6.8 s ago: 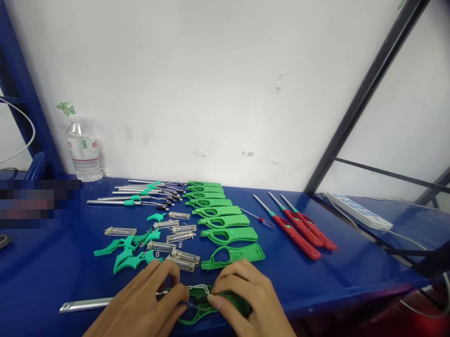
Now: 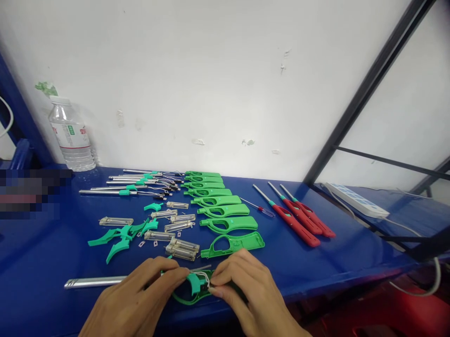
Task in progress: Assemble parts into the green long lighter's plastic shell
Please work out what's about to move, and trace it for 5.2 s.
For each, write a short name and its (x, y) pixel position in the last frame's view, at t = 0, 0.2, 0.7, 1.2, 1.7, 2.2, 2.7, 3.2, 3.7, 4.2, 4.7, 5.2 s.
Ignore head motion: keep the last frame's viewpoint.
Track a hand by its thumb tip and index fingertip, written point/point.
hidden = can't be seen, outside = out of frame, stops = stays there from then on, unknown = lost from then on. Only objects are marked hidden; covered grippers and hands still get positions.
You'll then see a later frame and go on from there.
clear plastic fuel tank: (182, 251) (182, 251) (182, 251) (182, 251) (182, 251) (182, 251) (182, 251) (182, 251) (182, 251) (181, 248) (185, 245) (185, 234)
left hand: (152, 285)/(182, 276) (150, 289)/(182, 275) (151, 286)/(186, 270) (156, 284)/(185, 273) (171, 290)/(190, 278) (182, 293)/(192, 280) (181, 294)/(195, 286) (179, 291)/(192, 287) (179, 293)/(190, 285) (149, 231)/(153, 243) (147, 236)/(153, 245) (152, 241)/(152, 249)
right hand: (208, 284)/(213, 295) (211, 280)/(214, 291) (213, 280)/(214, 287) (212, 280)/(214, 288) (209, 282)/(211, 292) (209, 280)/(212, 290) (206, 286)/(211, 299) (205, 291)/(212, 303) (220, 275)/(212, 281) (182, 251)/(180, 249) (182, 251)/(181, 243) (191, 235)/(187, 236)

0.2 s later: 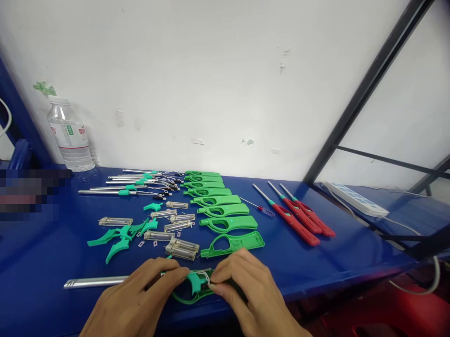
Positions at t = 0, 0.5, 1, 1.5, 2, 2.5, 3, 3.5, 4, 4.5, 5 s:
clear plastic fuel tank: (182, 251) (182, 251) (182, 251) (182, 251) (182, 251) (182, 251) (182, 251) (182, 251) (181, 247) (185, 245) (185, 234)
left hand: (150, 288)/(182, 274) (151, 286)/(186, 269) (156, 284)/(185, 273) (171, 290)/(190, 278) (182, 292)/(192, 279) (180, 293)/(195, 286) (179, 291)/(192, 287) (179, 293)/(190, 284) (149, 231)/(153, 243) (147, 236)/(153, 245) (152, 241)/(151, 249)
right hand: (210, 279)/(214, 291) (213, 279)/(213, 287) (211, 280)/(213, 288) (209, 282)/(211, 292) (209, 280)/(212, 290) (206, 286)/(211, 298) (205, 290)/(212, 302) (220, 274)/(212, 280) (182, 250)/(180, 249) (182, 251)/(181, 243) (191, 235)/(187, 236)

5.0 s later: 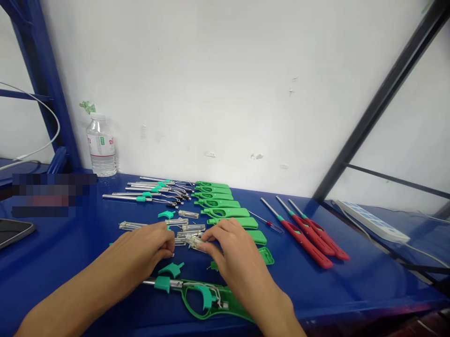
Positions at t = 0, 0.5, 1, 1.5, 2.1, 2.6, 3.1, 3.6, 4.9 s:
clear plastic fuel tank: (197, 243) (205, 233) (204, 233) (206, 227) (205, 234) (202, 235) (203, 233) (204, 232) (191, 237)
small metal lever clip: (172, 254) (178, 243) (188, 228) (191, 222) (194, 225) (193, 228) (194, 226) hidden hidden
left hand: (163, 248)/(162, 256) (171, 238)/(170, 249) (183, 223)/(186, 230) (181, 220)/(191, 224) (186, 222)/(194, 229) (182, 223)/(187, 230) (184, 216)/(191, 226) (180, 220)/(197, 226) (171, 215)/(179, 228)
right hand: (201, 245)/(198, 245) (207, 237)/(200, 225) (203, 241)/(197, 239) (204, 235)/(199, 240) (199, 247)/(207, 251) (198, 246)/(202, 252) (199, 241)/(202, 250) (200, 238)/(200, 249) (182, 251)/(204, 270)

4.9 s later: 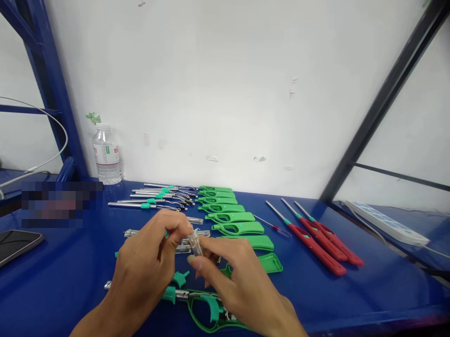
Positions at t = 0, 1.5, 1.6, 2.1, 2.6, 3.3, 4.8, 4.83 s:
clear plastic fuel tank: (195, 245) (227, 282) (227, 278) (228, 271) (231, 267) (238, 267) (237, 274) (237, 274)
left hand: (175, 222)/(183, 235) (171, 285)/(180, 302) (171, 286)/(180, 301) (201, 280)/(210, 292) (206, 268)/(215, 281) (209, 265)/(219, 281) (208, 260)/(214, 283) (208, 260)/(214, 283)
right hand: (186, 259)/(210, 279) (230, 292)/(235, 295) (229, 287)/(236, 291) (225, 280)/(237, 284) (226, 265)/(232, 283) (228, 279)/(223, 272) (227, 290)/(229, 285) (227, 291)/(229, 286)

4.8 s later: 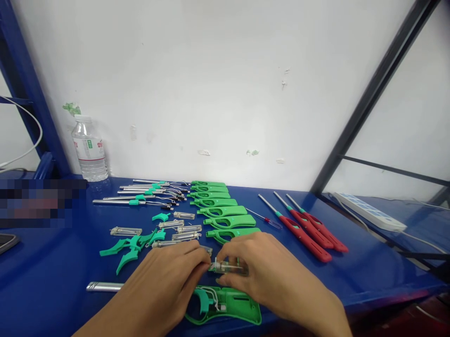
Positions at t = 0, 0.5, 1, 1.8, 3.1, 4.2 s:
clear plastic fuel tank: (228, 267) (229, 268) (227, 270) (229, 272) (235, 279) (240, 294)
left hand: (198, 255)/(205, 277) (194, 262)/(204, 283) (197, 261)/(207, 275) (198, 263)/(201, 279) (188, 282)/(204, 282) (216, 303)/(210, 291)
right hand: (218, 283)/(220, 279) (220, 288)/(224, 286) (214, 292)/(218, 281) (219, 290)/(232, 280) (230, 297)/(217, 281) (238, 319)/(221, 294)

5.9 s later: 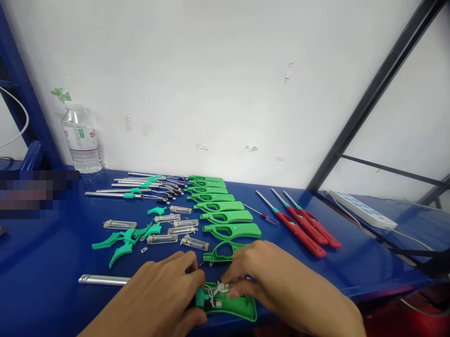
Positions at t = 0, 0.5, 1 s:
left hand: (179, 314)/(197, 301) (184, 312)/(196, 303) (166, 315)/(200, 300)

